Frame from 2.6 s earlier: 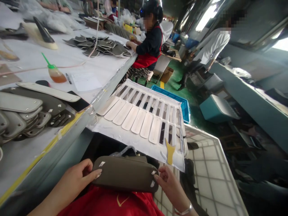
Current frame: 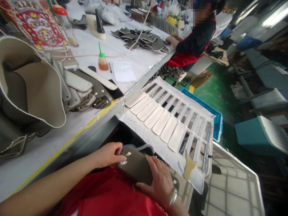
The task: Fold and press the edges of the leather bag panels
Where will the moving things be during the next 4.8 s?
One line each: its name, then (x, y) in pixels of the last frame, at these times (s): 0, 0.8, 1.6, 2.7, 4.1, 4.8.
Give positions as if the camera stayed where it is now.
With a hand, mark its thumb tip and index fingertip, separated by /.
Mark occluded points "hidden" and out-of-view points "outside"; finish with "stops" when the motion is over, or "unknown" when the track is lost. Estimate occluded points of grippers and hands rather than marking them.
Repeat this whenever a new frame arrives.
olive leather bag with studded base: (137, 167) (150, 171) (141, 166) (145, 169) (145, 173) (144, 176)
left hand: (126, 157)/(118, 155) (126, 156)/(117, 153) (125, 156)/(117, 155) (130, 173)/(140, 154) (140, 169)/(140, 156) (137, 169)/(138, 160)
right hand: (138, 185)/(147, 158) (120, 170)/(129, 149) (130, 181)/(142, 150) (142, 182)/(149, 159) (139, 191)/(149, 161) (152, 183)/(160, 165)

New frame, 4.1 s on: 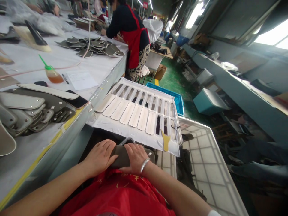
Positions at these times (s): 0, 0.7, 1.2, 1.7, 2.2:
olive leather bag with studded base: (122, 157) (122, 160) (126, 159) (128, 160) (122, 159)
left hand: (117, 155)/(116, 146) (115, 157)/(116, 150) (116, 159)/(116, 151) (123, 163)/(125, 147) (151, 168)/(152, 153)
right hand: (119, 172)/(124, 146) (129, 160)/(134, 146) (166, 132)/(160, 124) (163, 141)/(155, 141) (154, 165)/(153, 157)

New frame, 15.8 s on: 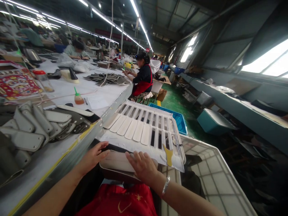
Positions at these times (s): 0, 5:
open olive leather bag shell with beige lining: (121, 176) (128, 177)
white oblong base panel with dark divider: (122, 162) (130, 165)
right hand: (135, 168)/(129, 153) (156, 174)/(154, 179)

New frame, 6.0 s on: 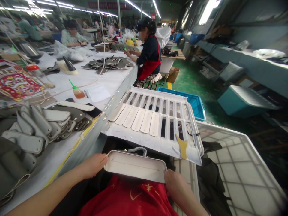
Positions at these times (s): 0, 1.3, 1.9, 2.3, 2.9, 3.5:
open olive leather bag shell with beige lining: (134, 181) (134, 181) (138, 159) (131, 156) (129, 154) (134, 155)
white oblong base panel with dark divider: (135, 167) (135, 167) (136, 170) (134, 166) (127, 163) (132, 167)
right hand: (170, 178)/(165, 181) (167, 174)/(166, 182) (164, 171)/(169, 184) (167, 178)/(167, 181) (167, 168)/(167, 179) (160, 171)/(165, 177)

